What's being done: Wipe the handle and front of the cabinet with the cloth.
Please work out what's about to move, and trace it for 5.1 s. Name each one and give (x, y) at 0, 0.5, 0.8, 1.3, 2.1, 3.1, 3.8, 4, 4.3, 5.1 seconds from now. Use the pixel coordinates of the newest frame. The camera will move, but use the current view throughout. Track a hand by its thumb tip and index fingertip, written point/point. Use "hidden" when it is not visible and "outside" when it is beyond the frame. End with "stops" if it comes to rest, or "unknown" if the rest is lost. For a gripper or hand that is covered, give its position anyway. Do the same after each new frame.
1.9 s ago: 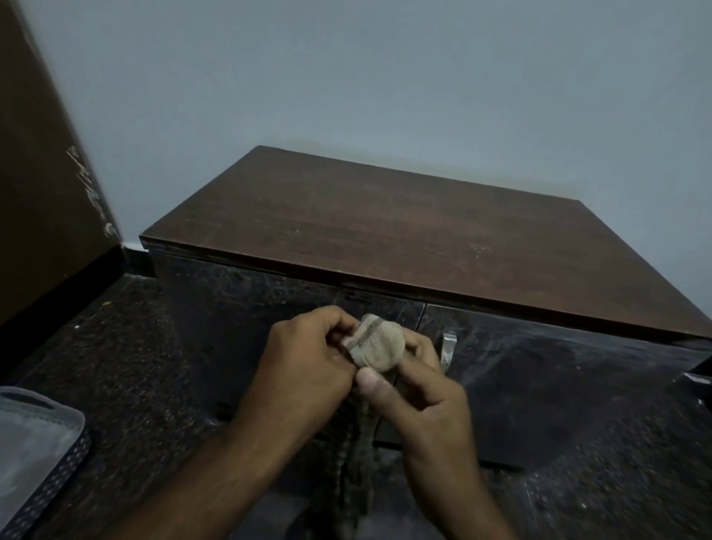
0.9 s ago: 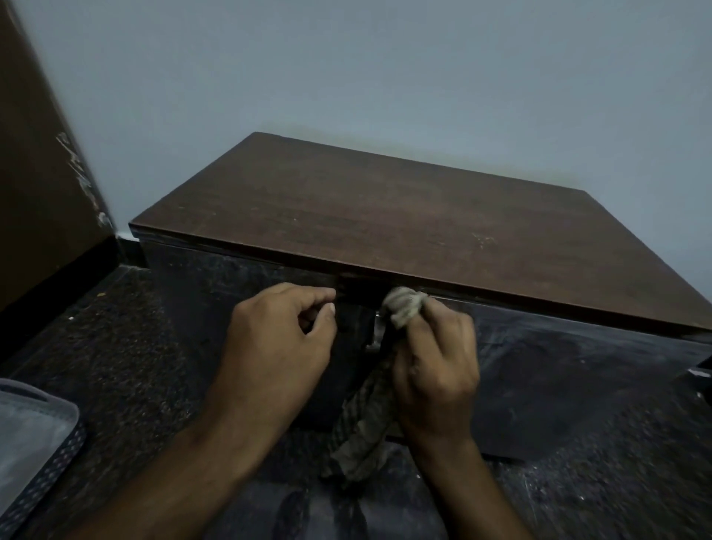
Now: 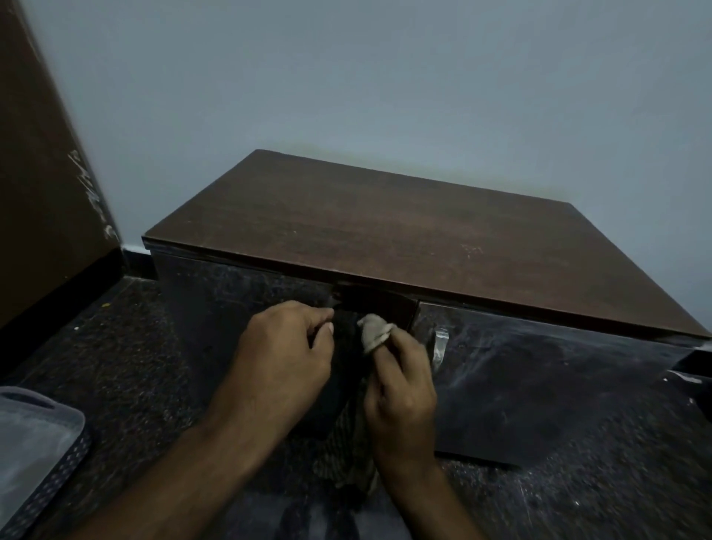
striped beige cloth: (354, 418) (352, 429) (345, 445) (339, 447) (348, 421) (364, 407) (357, 407) (351, 418) (342, 422) (361, 410)
left hand: (330, 319)/(335, 302) (326, 317)/(330, 309) (314, 314)/(322, 315) (299, 315)/(305, 325) (339, 336)/(345, 343) (370, 331)/(376, 330) (356, 319)/(357, 315) (349, 317)/(356, 320) (354, 314)/(361, 320) (366, 320)/(363, 318)
right hand: (386, 352)/(376, 329) (384, 359)/(374, 333) (346, 348)/(344, 342) (334, 368)/(337, 361) (373, 334)/(372, 326) (378, 329)/(377, 317) (386, 328)/(379, 325) (357, 341)/(360, 329) (366, 340)/(366, 340) (394, 348)/(379, 334)

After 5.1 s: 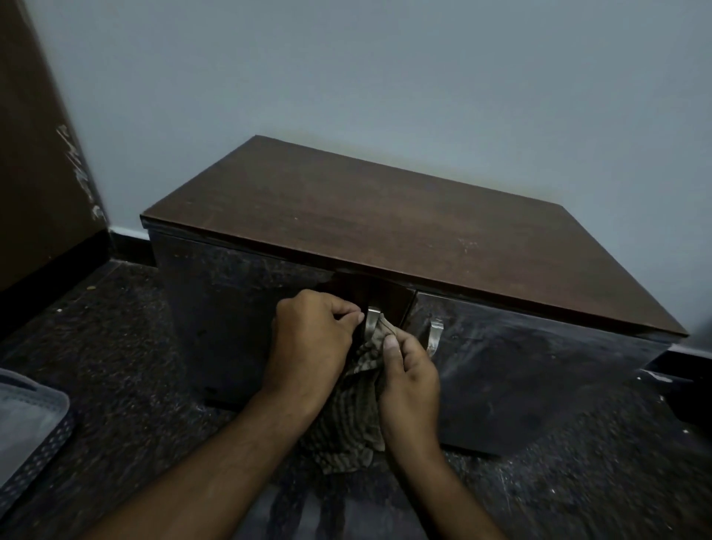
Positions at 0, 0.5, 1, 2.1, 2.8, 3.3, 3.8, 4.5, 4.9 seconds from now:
striped beige cloth: (356, 395) (354, 403) (349, 409) (335, 403) (333, 329) (344, 407) (343, 417) (346, 403) (331, 420)
left hand: (364, 308)/(361, 306) (360, 307)/(360, 308) (361, 307)/(363, 308) (309, 343)/(342, 304) (293, 351)/(334, 301) (332, 377)/(364, 326) (323, 373)/(365, 327) (331, 352)/(368, 302) (320, 335)/(352, 286)
right hand: (389, 337)/(376, 323) (388, 338)/(373, 326) (385, 348)/(375, 328) (361, 365)/(365, 363) (339, 330)/(337, 328) (377, 356)/(386, 349) (391, 356)/(387, 353) (382, 349)/(379, 340) (361, 339)/(364, 318)

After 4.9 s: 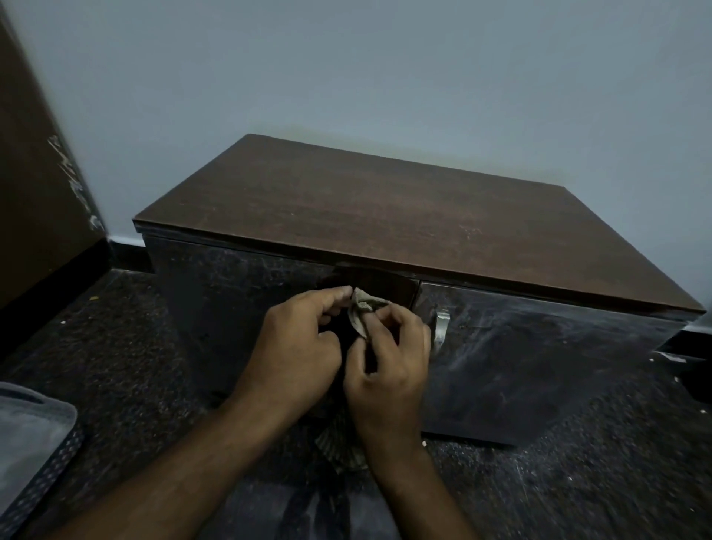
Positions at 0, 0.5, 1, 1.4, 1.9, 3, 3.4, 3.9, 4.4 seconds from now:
striped beige cloth: (339, 418) (351, 411) (361, 417) (359, 405) (360, 404) (359, 399) (354, 406) (352, 402) (355, 398)
left hand: (324, 331)/(354, 279) (339, 317)/(357, 279) (344, 312)/(360, 280) (347, 312)/(363, 288) (344, 315)/(362, 288) (336, 325)/(360, 291) (332, 327)/(359, 291) (327, 330)/(358, 291) (326, 331)/(357, 292)
right hand: (366, 334)/(368, 312) (373, 312)/(377, 301) (376, 308)/(376, 310) (372, 329)/(374, 332) (368, 340)/(373, 344) (379, 332)/(376, 318) (372, 355)/(376, 361) (372, 352)/(374, 360) (388, 352)/(386, 334)

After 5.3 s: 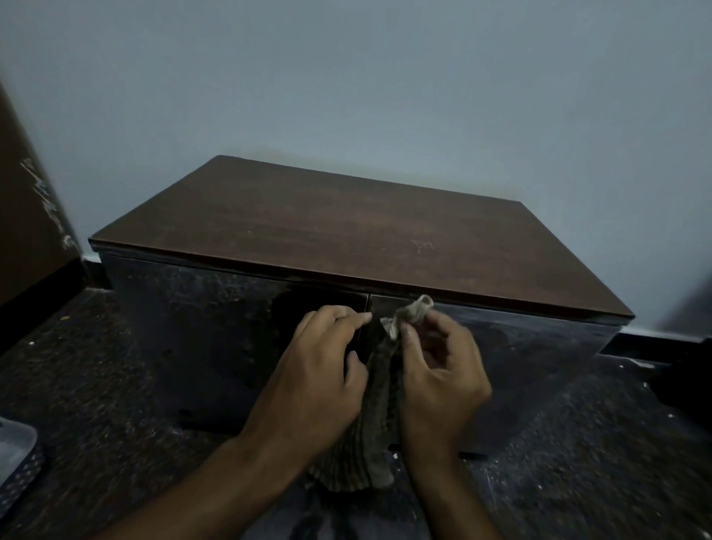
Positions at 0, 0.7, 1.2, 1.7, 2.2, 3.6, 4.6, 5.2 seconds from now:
striped beige cloth: (376, 401) (363, 398) (376, 406) (373, 414) (376, 410) (349, 431) (348, 436) (367, 402)
left hand: (355, 354)/(371, 314) (345, 342)/(355, 303) (345, 349)/(360, 312) (357, 360)/(372, 314) (353, 354)/(367, 311) (346, 361)/(357, 309) (354, 369)/(368, 317) (355, 371)/(369, 319)
right hand: (412, 328)/(421, 314) (397, 317)/(397, 307) (424, 324)/(425, 320) (412, 352)/(409, 348) (417, 346)/(414, 332) (383, 336)/(383, 336) (383, 343)/(386, 341) (397, 337)/(398, 331)

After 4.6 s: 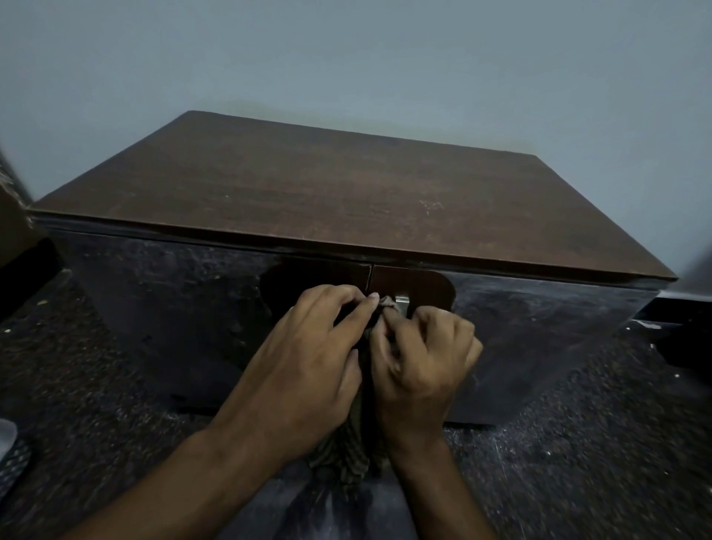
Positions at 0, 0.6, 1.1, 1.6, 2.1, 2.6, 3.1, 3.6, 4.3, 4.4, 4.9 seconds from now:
striped beige cloth: (354, 423) (374, 385) (378, 382) (378, 385) (370, 396) (373, 403) (354, 408) (360, 346) (354, 413) (368, 408) (396, 404)
left hand: (358, 351)/(372, 291) (359, 353)/(372, 293) (360, 354)/(375, 293) (356, 354)/(374, 294) (347, 354)/(378, 293) (343, 356)/(374, 293) (346, 352)/(374, 294) (343, 353)/(372, 299) (340, 358)/(372, 301) (343, 357)/(374, 300) (350, 357)/(379, 300)
right hand: (389, 319)/(393, 317) (405, 312)/(406, 305) (397, 300)/(404, 305) (401, 296)/(405, 302) (401, 331)/(403, 332) (401, 343)/(402, 345) (373, 351)/(372, 350) (373, 336)/(343, 350) (379, 360)/(380, 356) (405, 350)/(407, 348) (400, 315)/(415, 335)

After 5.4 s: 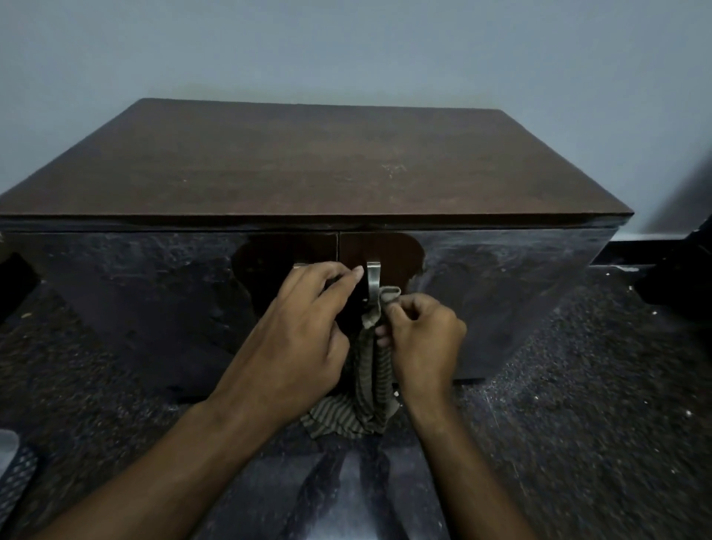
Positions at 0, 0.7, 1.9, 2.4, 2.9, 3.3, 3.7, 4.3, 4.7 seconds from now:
striped beige cloth: (372, 367) (367, 380) (359, 371) (349, 376) (350, 378) (356, 371) (365, 367) (364, 367) (361, 372)
left hand: (331, 328)/(356, 270) (339, 326)/(355, 277) (333, 309)/(342, 264) (334, 306)/(341, 260) (328, 303)/(335, 256) (333, 307)/(340, 261) (335, 309)/(341, 263) (347, 323)/(360, 284) (351, 322)/(359, 277)
right hand: (395, 302)/(385, 313) (399, 282)/(399, 277) (404, 277)/(399, 263) (378, 274)/(373, 263) (390, 277)/(383, 261) (379, 300)/(376, 286) (381, 291)/(385, 287) (375, 292)/(379, 290) (375, 302)/(378, 299)

